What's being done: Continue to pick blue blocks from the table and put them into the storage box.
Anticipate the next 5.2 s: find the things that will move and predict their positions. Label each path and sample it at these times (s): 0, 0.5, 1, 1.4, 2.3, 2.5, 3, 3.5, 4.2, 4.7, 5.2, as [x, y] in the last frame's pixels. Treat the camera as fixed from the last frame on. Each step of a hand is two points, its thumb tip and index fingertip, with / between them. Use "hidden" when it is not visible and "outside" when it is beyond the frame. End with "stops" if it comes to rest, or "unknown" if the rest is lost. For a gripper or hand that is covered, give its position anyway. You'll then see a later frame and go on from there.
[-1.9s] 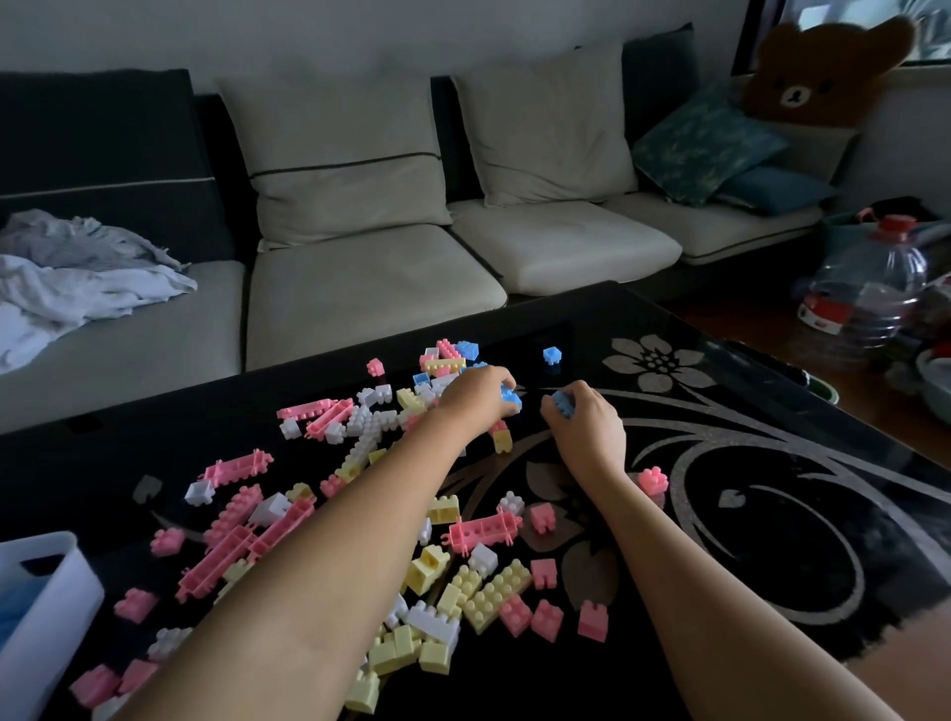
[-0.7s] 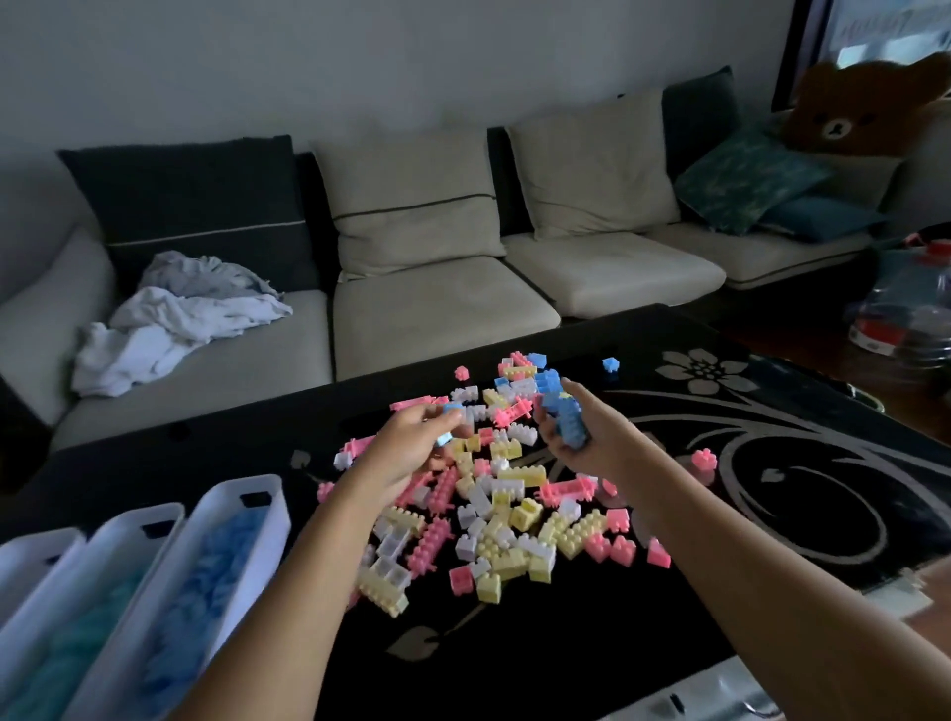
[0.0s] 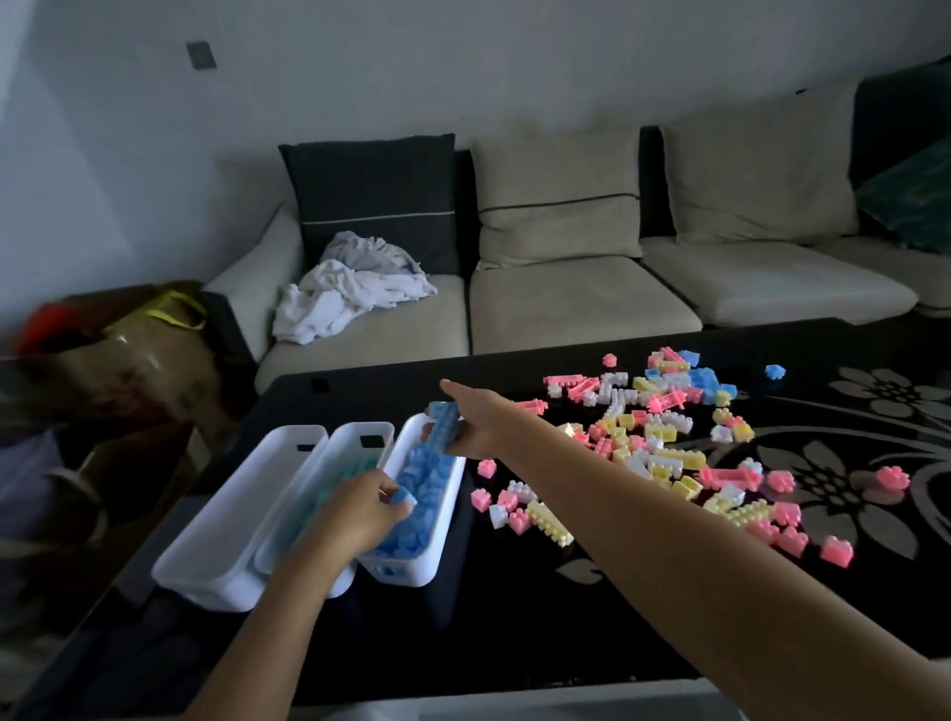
handful of blue blocks: [774, 372] [774, 372] [774, 372] [774, 372] [723, 387] [724, 389] [747, 398] [784, 434] [462, 415] hidden hidden
small bunch of blue blocks: [704, 382] [704, 382] [704, 382] [704, 382] [701, 377] [696, 379] [708, 380] [675, 378] [402, 478] hidden hidden
left hand: [410, 501]/[400, 500] [453, 427]/[445, 424] [654, 380]/[647, 380] [702, 391]/[706, 372] [705, 401]/[698, 393] [694, 391]/[692, 375] [699, 386]/[711, 378] [693, 382]/[682, 376] [417, 486]/[411, 474] [469, 436]/[469, 436] [644, 374]/[650, 374]
right hand: [436, 384]/[425, 412] [500, 370]/[495, 378] [758, 383]/[757, 379] [751, 400]/[796, 360] [716, 405]/[707, 372] [716, 403]/[704, 376] [734, 394]/[743, 384] [777, 419]/[775, 435] [454, 388]/[444, 411] [537, 371]/[531, 366] [760, 401]/[782, 366]

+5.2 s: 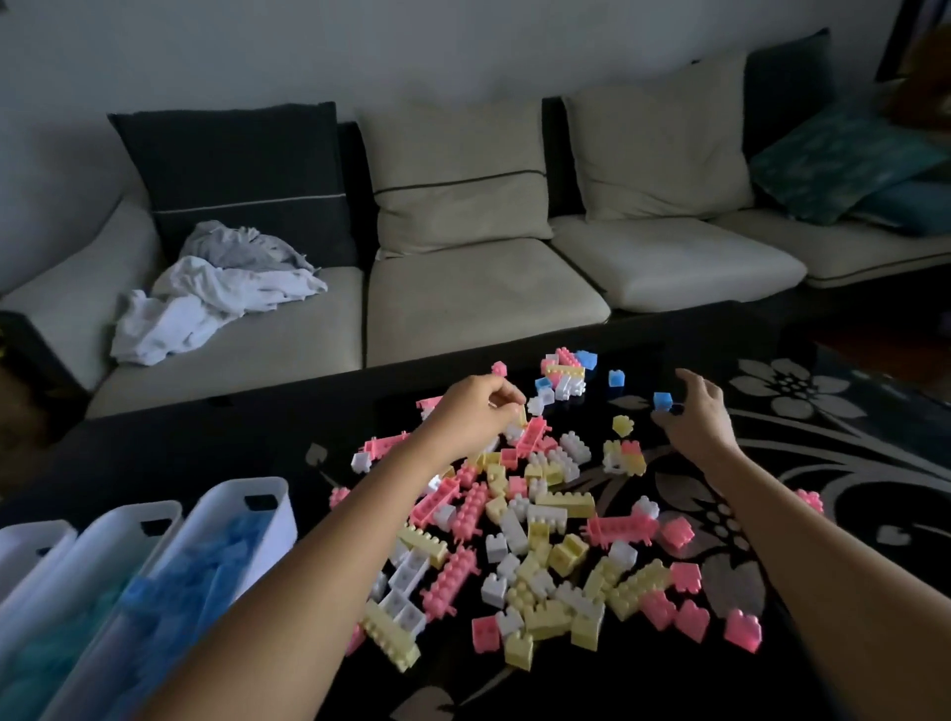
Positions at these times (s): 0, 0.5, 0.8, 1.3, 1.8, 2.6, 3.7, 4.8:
white box of blue blocks: [201, 595] [201, 595] [201, 595] [201, 595] [201, 595] [201, 595] [196, 627] [45, 653]
white box of teal blocks: [74, 621] [74, 621] [74, 621] [74, 621] [74, 621] [74, 621] [88, 646] outside
white storage box: [22, 557] [22, 557] [22, 557] [22, 557] [22, 557] [22, 557] outside outside
handful of blue blocks: [663, 401] [599, 366] [589, 366] [627, 412] [671, 453] [255, 503] hidden hidden
small blue block: [542, 384] [545, 381] [541, 388] hidden hidden [147, 628] hidden hidden
left hand: [517, 403]/[526, 400] [536, 385]/[559, 363] [545, 385]/[546, 382] [522, 386]/[535, 376] [477, 432]/[489, 428] [169, 619]/[187, 609] outside outside
right hand: [659, 414]/[681, 369] [592, 382]/[588, 338] [587, 371]/[576, 351] [626, 411]/[610, 400] [654, 428]/[652, 415] [251, 466]/[221, 487] outside/[200, 608] [16, 720]/[98, 592]

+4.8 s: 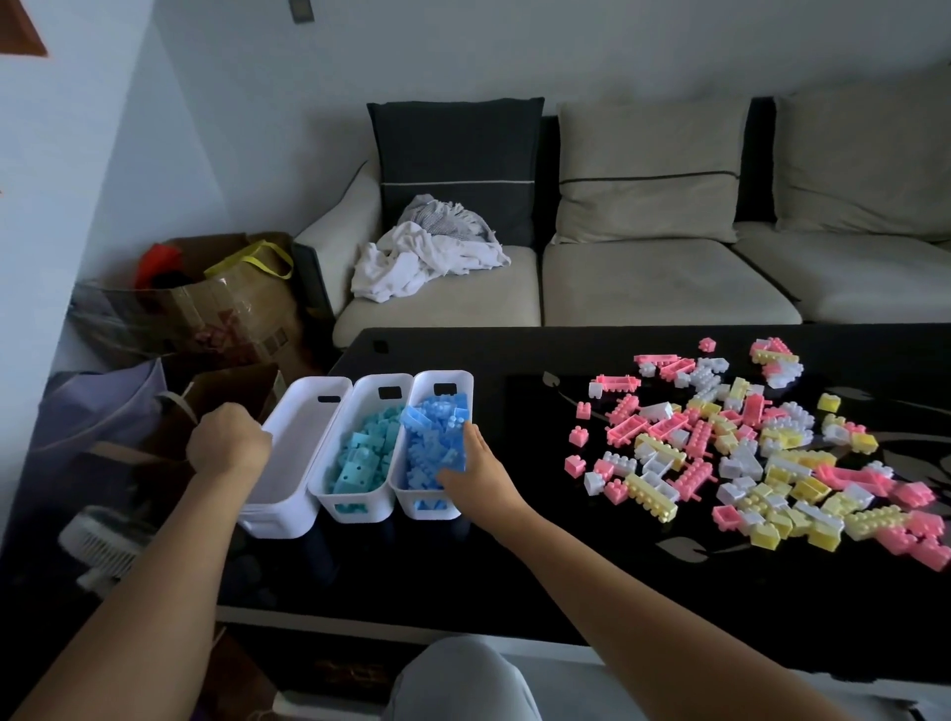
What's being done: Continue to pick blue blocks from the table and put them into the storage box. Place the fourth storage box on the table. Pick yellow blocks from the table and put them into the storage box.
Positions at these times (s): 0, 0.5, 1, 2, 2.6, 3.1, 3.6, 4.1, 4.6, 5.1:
white storage box: [293, 450] [291, 435] [457, 371] [527, 432] stops
empty white storage box: [279, 517] [312, 437] stops
handful of yellow blocks: [788, 523] [788, 523] [788, 523] [788, 523] [777, 528] [787, 543] [824, 509] [599, 404] [526, 423] [526, 423]
long yellow block: [651, 498] [651, 498] [651, 498] [651, 498] [676, 498] [669, 499] [684, 451] [535, 441] [516, 463] [516, 463]
left hand: [258, 434]/[244, 436] [249, 419]/[238, 427] [417, 350]/[418, 366] [708, 518]/[701, 467] [727, 512]/[720, 483] [707, 519]/[708, 484] [691, 460]/[689, 433] [519, 428]/[521, 418] [506, 430]/[502, 413] [581, 459]/[557, 425]
right hand: [446, 466]/[470, 414] [446, 458]/[466, 416] [543, 456]/[535, 422] [779, 530]/[809, 476] [753, 547]/[781, 520] [773, 549]/[782, 530] [824, 464]/[794, 484] [579, 374]/[580, 404] [525, 362]/[520, 382] [665, 406]/[658, 420]

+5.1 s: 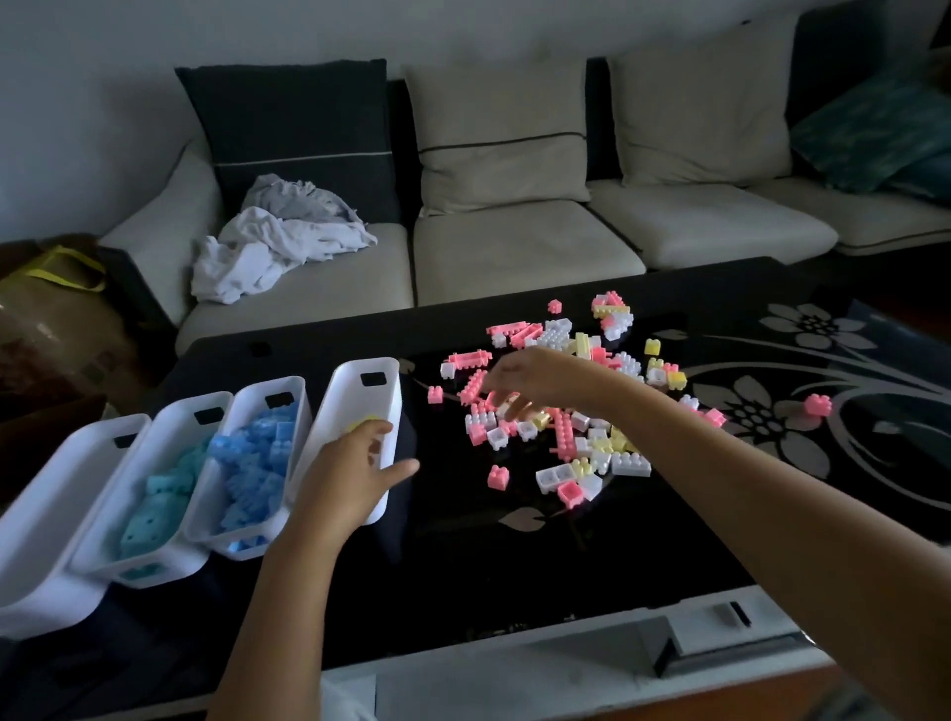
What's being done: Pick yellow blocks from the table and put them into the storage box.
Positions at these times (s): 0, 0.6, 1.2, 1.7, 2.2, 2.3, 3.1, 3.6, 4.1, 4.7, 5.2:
handful of yellow blocks: [672, 447] [672, 447] [662, 445] [628, 442] [604, 442] [604, 442] [637, 414] [619, 397] [369, 392] [362, 415] [356, 434]
small bunch of yellow blocks: hidden [537, 408] [537, 408] [536, 403] [572, 432] [575, 435] [560, 401] [486, 389] [343, 451] [346, 460] [348, 468]
left hand: [414, 454]/[390, 420] [529, 443]/[520, 409] [539, 444]/[541, 417] [531, 440]/[542, 414] [592, 452]/[587, 424] [585, 449]/[584, 418] [565, 393]/[568, 396] [502, 362]/[510, 375] [337, 441]/[344, 432] [397, 404]/[400, 389] [547, 480]/[533, 454]
right hand: [486, 384]/[487, 397] [702, 477]/[732, 415] [662, 469]/[661, 425] [613, 453]/[607, 419] [590, 459]/[587, 419] [588, 458]/[582, 415] [638, 379]/[624, 382] [616, 357]/[588, 369] [356, 362]/[345, 378] [436, 352]/[419, 366] [608, 421]/[570, 396]

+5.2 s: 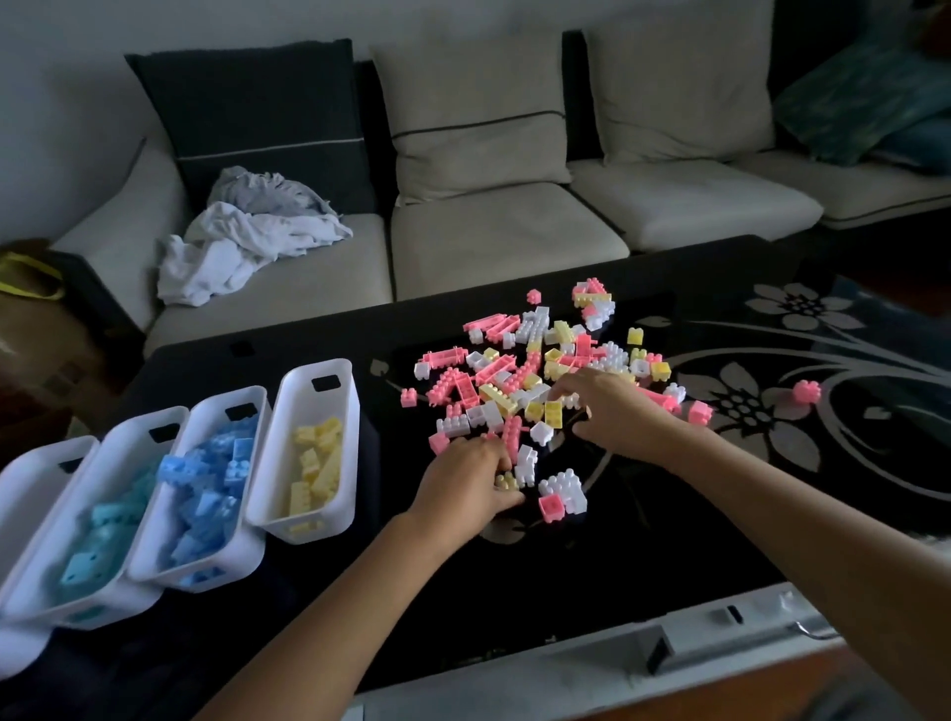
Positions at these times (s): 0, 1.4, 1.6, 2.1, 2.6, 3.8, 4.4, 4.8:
small bunch of yellow blocks: [501, 400] [462, 374] [366, 404] [307, 445] hidden hidden hidden hidden
handful of yellow blocks: [554, 412] [582, 414] [526, 402] [313, 426] hidden hidden hidden hidden
handful of yellow blocks: hidden hidden hidden hidden hidden [607, 392] [623, 398] [633, 372]
small bunch of yellow blocks: hidden hidden hidden hidden hidden [551, 390] [514, 407] [523, 375]
left hand: [524, 488]/[509, 460] [459, 338]/[463, 363] [361, 362]/[360, 393] [303, 432]/[290, 427] [420, 371]/[415, 339] [563, 405]/[558, 385] [505, 420]/[535, 387] [544, 379]/[545, 370]
right hand: [588, 421]/[547, 396] [568, 432]/[573, 411] [511, 411]/[523, 408] [287, 410]/[304, 415] [475, 367]/[466, 358] [599, 412]/[588, 365] [623, 421]/[602, 384] [620, 386]/[617, 351]

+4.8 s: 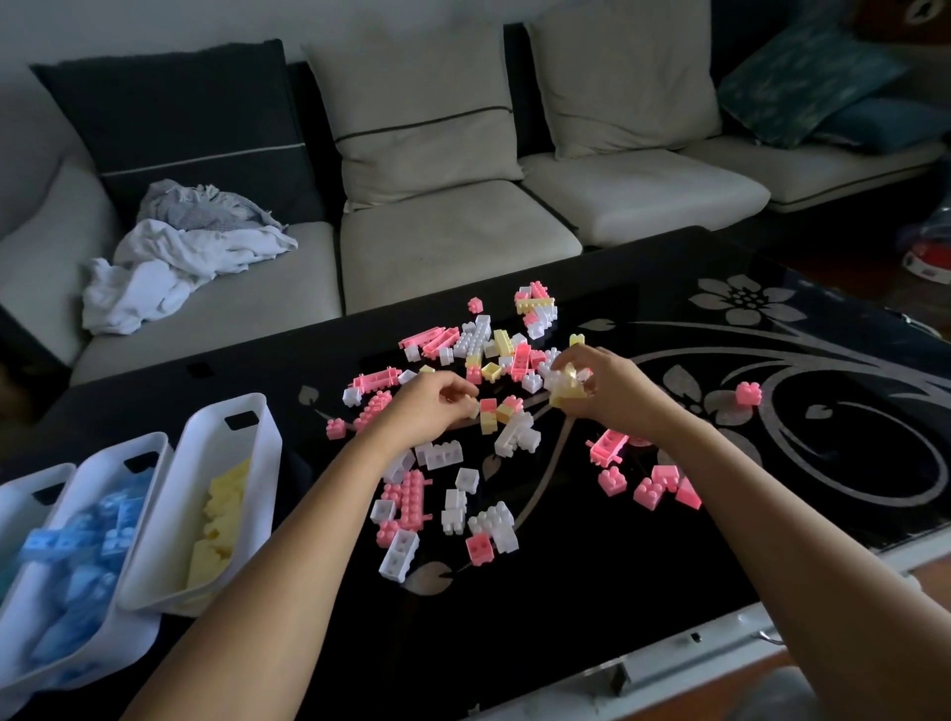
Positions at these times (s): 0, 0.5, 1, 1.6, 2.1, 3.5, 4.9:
handful of yellow blocks: [568, 387] [584, 388] [578, 404] [600, 363] [589, 376] [242, 440] [223, 486]
small bunch of yellow blocks: [453, 398] [461, 416] [491, 414] [496, 398] [494, 394] [217, 497] [216, 544]
left hand: [475, 401]/[477, 390] [470, 402]/[485, 402] [478, 418]/[518, 389] [505, 418]/[499, 390] [505, 414]/[494, 396] [189, 500]/[194, 480] [420, 376]/[428, 377]
right hand: [555, 404]/[550, 365] [565, 389]/[566, 360] [572, 428]/[559, 393] [612, 324]/[573, 326] [574, 363]/[561, 346] [191, 428]/[210, 419] [485, 372]/[467, 364]

